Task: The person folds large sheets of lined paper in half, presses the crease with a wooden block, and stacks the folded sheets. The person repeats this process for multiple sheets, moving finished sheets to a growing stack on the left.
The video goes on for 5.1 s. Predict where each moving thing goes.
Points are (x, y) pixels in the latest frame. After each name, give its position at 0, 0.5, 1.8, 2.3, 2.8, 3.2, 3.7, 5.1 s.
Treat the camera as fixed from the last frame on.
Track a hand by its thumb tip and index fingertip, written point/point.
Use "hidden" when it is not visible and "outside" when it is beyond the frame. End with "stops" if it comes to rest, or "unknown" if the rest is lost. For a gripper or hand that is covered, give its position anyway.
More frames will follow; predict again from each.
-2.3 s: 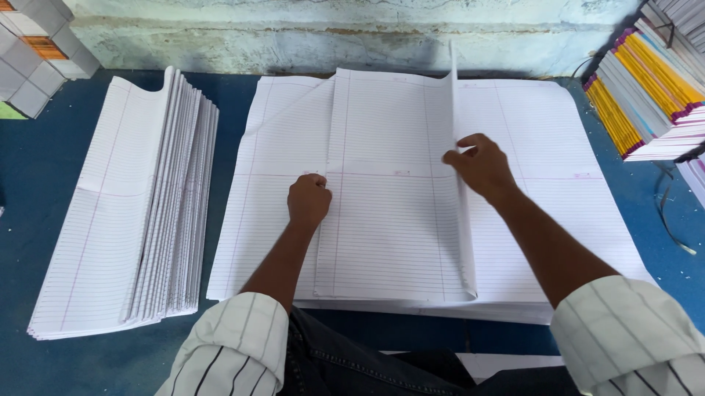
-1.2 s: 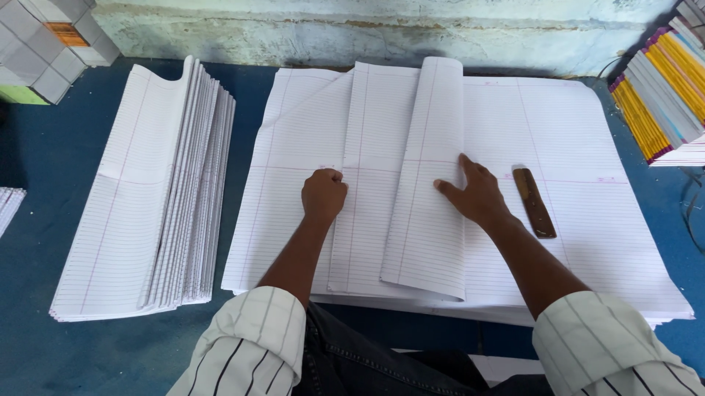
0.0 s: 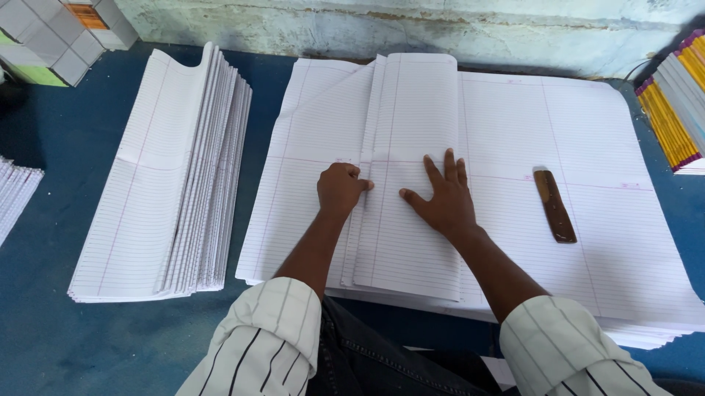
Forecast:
left hand: (373, 185)/(357, 175) (370, 187)/(356, 176) (365, 186)/(357, 177) (364, 187)/(357, 174) (364, 187)/(357, 176) (366, 178)/(358, 181) (365, 178)/(357, 176) (364, 172)/(372, 154)
right hand: (401, 195)/(429, 159) (399, 190)/(424, 160) (418, 185)/(446, 155) (415, 187)/(444, 156) (418, 185)/(444, 156) (417, 187)/(442, 156) (417, 187)/(443, 157) (414, 190)/(426, 164)

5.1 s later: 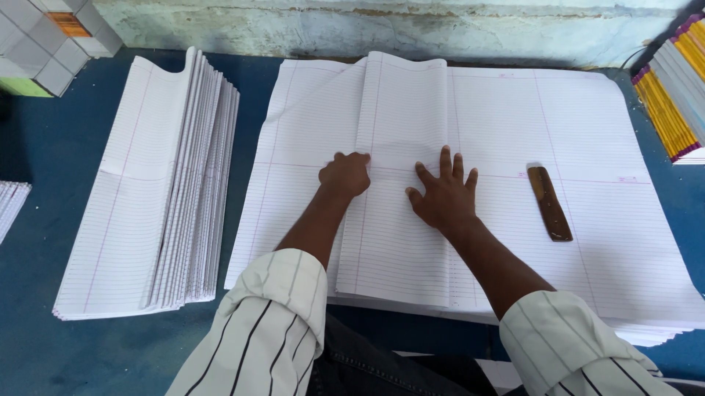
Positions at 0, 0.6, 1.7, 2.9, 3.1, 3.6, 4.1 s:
flat brown wooden block: (549, 204) (549, 204) (552, 204) (442, 178) (443, 177) (447, 156) (448, 135)
left hand: (357, 175)/(364, 157) (386, 207)/(371, 172) (386, 208)/(372, 164) (384, 206)/(391, 154) stops
right hand: (408, 193)/(420, 165) (408, 187)/(420, 161) (539, 202)/(553, 195) (445, 186)/(436, 164) (446, 187)/(438, 163) (448, 168)/(445, 146) (447, 148)/(447, 127)

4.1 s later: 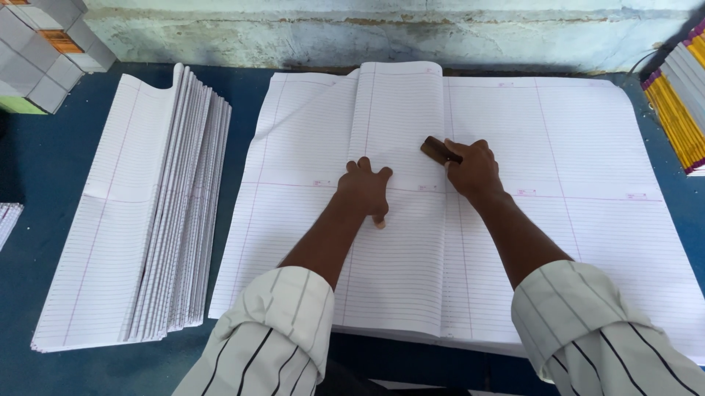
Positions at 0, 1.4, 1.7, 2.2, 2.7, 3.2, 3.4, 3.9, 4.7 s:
flat brown wooden block: (446, 155) (443, 105) (443, 99) (443, 85) (445, 79) (445, 97) (445, 111) (448, 142) (448, 176)
right hand: (448, 165)/(449, 142) (446, 119)/(449, 100) (444, 113)/(448, 94) (448, 100)/(450, 84) (446, 98)/(454, 78) (444, 113)/(446, 95) (442, 125)/(444, 106) (444, 153)/(445, 133) (448, 185)/(443, 163)

